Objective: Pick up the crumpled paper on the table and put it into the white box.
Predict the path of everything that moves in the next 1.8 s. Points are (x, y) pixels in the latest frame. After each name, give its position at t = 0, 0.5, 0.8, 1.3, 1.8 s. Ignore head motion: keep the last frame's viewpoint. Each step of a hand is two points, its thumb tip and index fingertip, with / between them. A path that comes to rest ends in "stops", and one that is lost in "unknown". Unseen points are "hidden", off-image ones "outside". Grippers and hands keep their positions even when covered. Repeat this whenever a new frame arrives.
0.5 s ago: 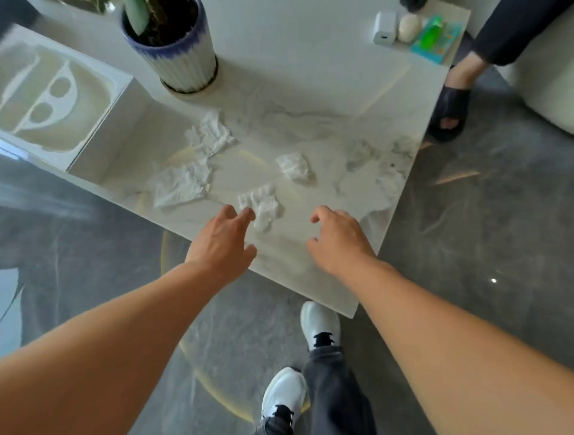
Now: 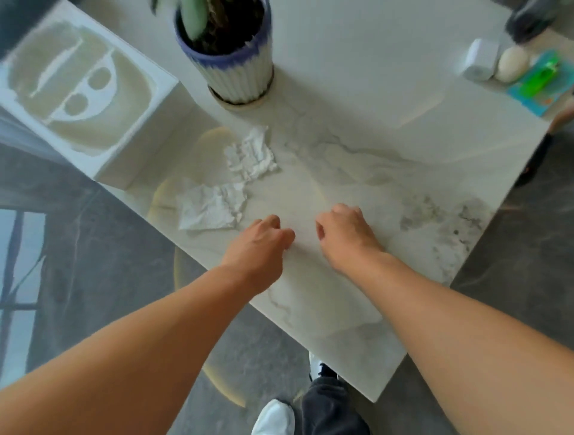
crumpled white tissue: (174, 172) (53, 90) (91, 100) (91, 100) hidden
small crumpled white tissue: (207, 144) (78, 68) (100, 86) (100, 86) hidden
large crumpled white tissue: (212, 206) (212, 206) (212, 206) (231, 212) (34, 39)
crumpled white tissue: (251, 155) (248, 164) (246, 169) (243, 177) (81, 57)
left hand: (274, 245)/(283, 246) (23, 88)/(28, 65) (56, 132)/(32, 87) (203, 228)/(212, 214) (8, 70)/(15, 54)
right hand: (332, 230)/(322, 230) (64, 69)/(50, 51) (170, 120)/(178, 103) (247, 172)/(238, 168) (74, 62)/(76, 58)

